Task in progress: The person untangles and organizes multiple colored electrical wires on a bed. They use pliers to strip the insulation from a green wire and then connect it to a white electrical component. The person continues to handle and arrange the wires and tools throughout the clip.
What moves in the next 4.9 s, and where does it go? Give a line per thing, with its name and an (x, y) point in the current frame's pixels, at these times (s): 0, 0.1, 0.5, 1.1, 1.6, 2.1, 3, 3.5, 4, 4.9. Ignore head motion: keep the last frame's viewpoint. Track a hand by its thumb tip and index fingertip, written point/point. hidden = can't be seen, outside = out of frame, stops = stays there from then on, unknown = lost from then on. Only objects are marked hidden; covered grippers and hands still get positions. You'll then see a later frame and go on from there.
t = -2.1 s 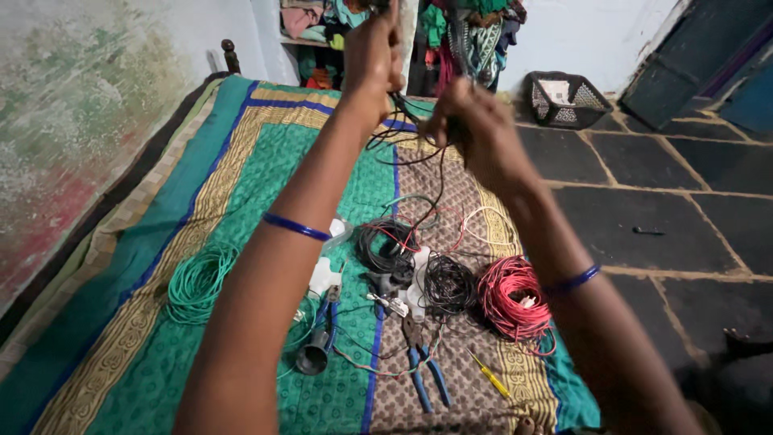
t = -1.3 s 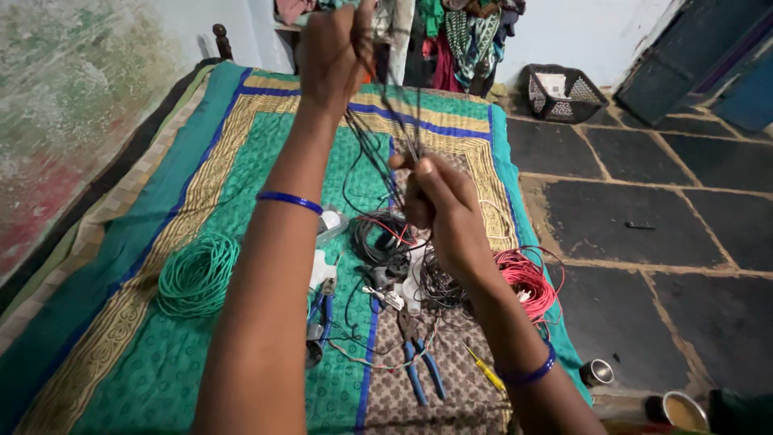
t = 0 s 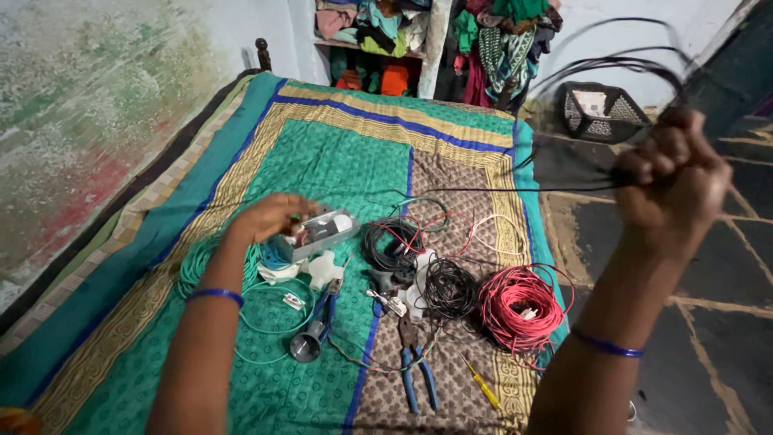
long loose black wire: (604, 121) (583, 119) (432, 162) (429, 158) (435, 159) (473, 169) (572, 121) (407, 180) (467, 160) (432, 170)
left hand: (311, 206)/(310, 214) (308, 182)/(305, 191) (345, 62)/(349, 72) (377, 107)/(375, 101) (429, 163)/(431, 155) (424, 215)/(424, 215) (225, 141)/(231, 149) (345, 52)/(342, 73) (417, 252)/(412, 257) (394, 140)/(394, 142)
right hand: (698, 121)/(696, 142) (650, 119)/(641, 134) (452, 155)/(439, 170) (447, 154)/(433, 159) (442, 158)/(429, 162) (532, 144)/(535, 138) (643, 122)/(630, 128) (434, 162)/(421, 173) (519, 139)/(504, 144) (443, 177)/(434, 186)

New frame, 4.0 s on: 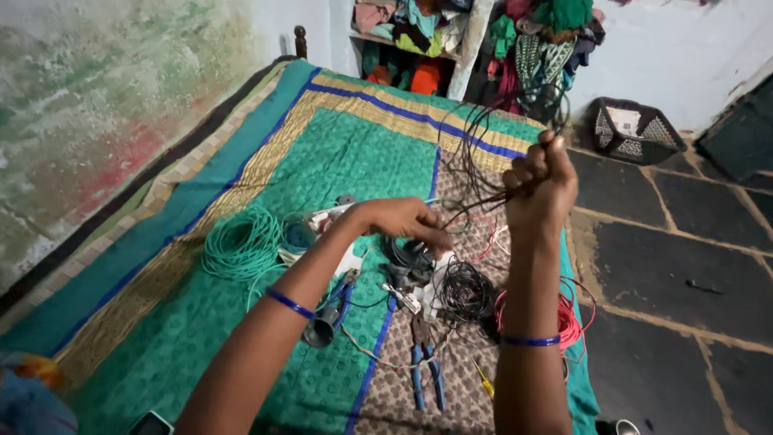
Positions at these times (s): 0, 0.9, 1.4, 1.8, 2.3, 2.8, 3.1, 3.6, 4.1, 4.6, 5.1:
long loose black wire: (507, 155) (468, 162) (485, 158) (513, 176) (608, 151) (446, 172) (467, 170) (483, 167) (515, 167) (543, 161) (466, 216)
left hand: (444, 240)/(437, 246) (434, 128)/(432, 131) (459, 176)/(446, 155) (394, 243)/(392, 248) (298, 127)/(306, 134) (368, 60)/(377, 68) (347, 79)/(357, 85) (435, 108)/(446, 111) (471, 206)/(465, 227) (385, 229)/(387, 231) (397, 133)/(396, 139)
right hand: (564, 139)/(548, 143) (478, 170)/(468, 178) (491, 154)/(473, 166) (587, 144)/(583, 150) (660, 152)/(640, 158) (440, 192)/(434, 200) (486, 177)/(482, 194) (485, 166)/(470, 180) (544, 148)/(523, 159) (647, 137)/(651, 153) (557, 207)/(546, 225)

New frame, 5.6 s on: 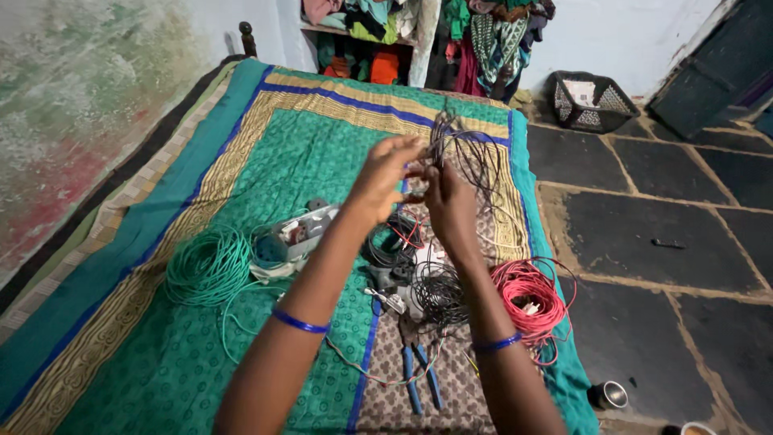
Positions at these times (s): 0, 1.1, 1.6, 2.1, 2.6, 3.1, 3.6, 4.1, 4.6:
long loose black wire: (461, 163) (448, 285) (449, 278) (509, 217) (575, 178) (532, 274) (537, 285) stops
thin black wire coil: (440, 296) (450, 293) (449, 284) (510, 223) (573, 185) (530, 279) (534, 290) stops
twisted red and green wire: (386, 382) (386, 382) (423, 279) (437, 247) (465, 289) (446, 315) (434, 325) (428, 221) (474, 245)
left hand: (415, 143)/(417, 146) (433, 310)/(429, 320) (427, 306)/(420, 303) (435, 243)/(434, 239) (489, 286)/(477, 273) (429, 334)/(424, 317) (428, 330)/(423, 325) (393, 228)/(389, 228) (406, 215)/(419, 220)
right hand: (430, 173)/(427, 177) (438, 291)/(447, 283) (427, 327)/(443, 307) (499, 225)/(495, 229) (554, 188)/(554, 190) (490, 305)/(519, 282) (477, 258)/(480, 246) (457, 186)/(451, 193) (513, 160)/(495, 163)

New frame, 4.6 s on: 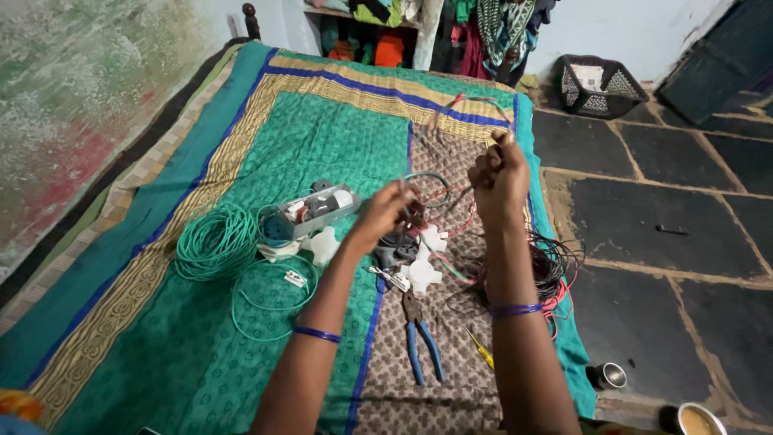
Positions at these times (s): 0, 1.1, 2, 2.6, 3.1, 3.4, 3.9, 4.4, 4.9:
twisted red and green wire: (471, 181) (383, 163) (403, 167) (413, 175) (408, 196) (401, 187) (397, 167) (409, 171) (534, 191)
left hand: (409, 190)/(421, 195) (388, 152)/(397, 165) (387, 168)/(385, 161) (387, 173)/(383, 174) (396, 161)/(402, 169) (384, 149)/(390, 155) (377, 138)/(374, 134) (385, 145)/(381, 140) (478, 209)/(473, 206)
right hand: (515, 134)/(498, 137) (464, 153)/(494, 130) (427, 158)/(427, 156) (458, 151)/(457, 153) (445, 161)/(439, 172) (423, 176)/(440, 183) (430, 172)/(420, 177) (460, 165)/(440, 165) (567, 189)/(563, 188)

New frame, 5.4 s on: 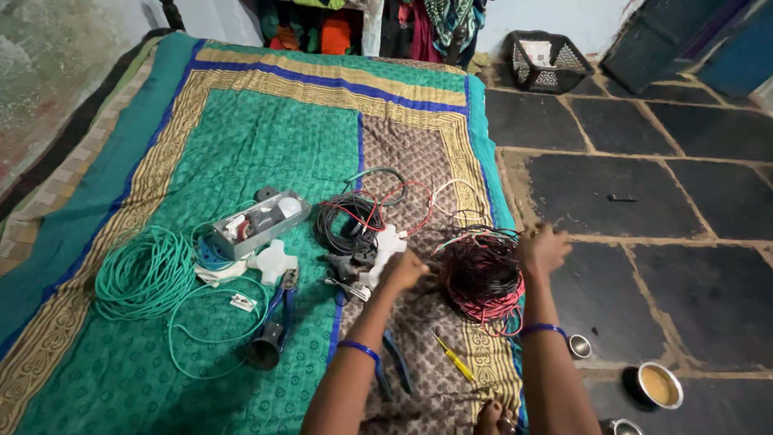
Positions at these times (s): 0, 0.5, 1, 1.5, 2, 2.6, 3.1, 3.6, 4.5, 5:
large green wire coil: (145, 274) (145, 274) (145, 274) (145, 274) (145, 274) (140, 289) (100, 302) (129, 288) (154, 276) (154, 276)
dark blue-handled pliers: (280, 302) (280, 302) (284, 302) (295, 310) (313, 316) stops
black bulb holder: (265, 349) (265, 349) (295, 347) (323, 345) (330, 345) stops
clear plastic parts box: (261, 222) (261, 222) (261, 222) (261, 222) (261, 222) (261, 222) (261, 222) (261, 222) (273, 195) (273, 198)
blue and white extension reel: (217, 257) (217, 257) (217, 257) (217, 257) (217, 257) (217, 257) (217, 257) (217, 257) (209, 236) (204, 244)
left hand: (427, 270)/(416, 268) (321, 295)/(309, 281) (296, 320)/(274, 304) (291, 309)/(286, 309) (261, 347)/(257, 344) (254, 317)/(253, 314) outside/(50, 161) outside (226, 270)/(226, 245) (231, 239)/(229, 242)
right hand: (524, 228)/(533, 227) (369, 290)/(372, 268) (361, 273)/(369, 260) (303, 317)/(314, 311) (307, 301)/(314, 297) (262, 300)/(265, 293) (260, 234)/(270, 239) (255, 287)/(264, 275) (290, 227)/(282, 209) (298, 221)/(301, 214)

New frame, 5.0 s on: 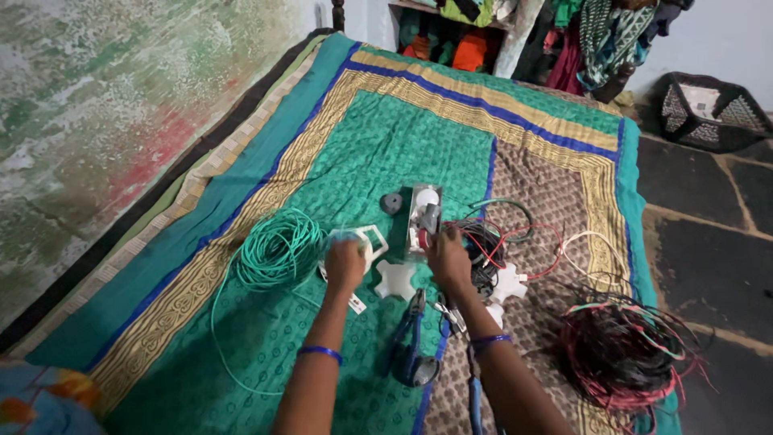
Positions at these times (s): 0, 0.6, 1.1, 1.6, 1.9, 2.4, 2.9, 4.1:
short green wire: (344, 242) (452, 216) (463, 202) (415, 260) (456, 297) (415, 282) (419, 279) (457, 285)
dark blue-handled pliers: (408, 330) (408, 330) (408, 330) (408, 330) (408, 330) (408, 330) (415, 320) (551, 214)
clear plastic parts box: (424, 220) (494, 335) stops
blue and white extension reel: (354, 250) outside stops
left hand: (364, 244)/(360, 246) (419, 190)/(437, 206) (398, 188)/(423, 198) (445, 224)/(430, 237) (485, 262)/(482, 240) (432, 181)/(420, 197) (443, 200)/(445, 188) (531, 185)/(538, 175)
right hand: (431, 244)/(434, 237) (500, 231)/(481, 238) (537, 270)/(522, 255) (605, 249)/(593, 237) (488, 265)/(491, 251) (444, 326)/(458, 321) (399, 343)/(423, 326) (564, 276)/(586, 265)

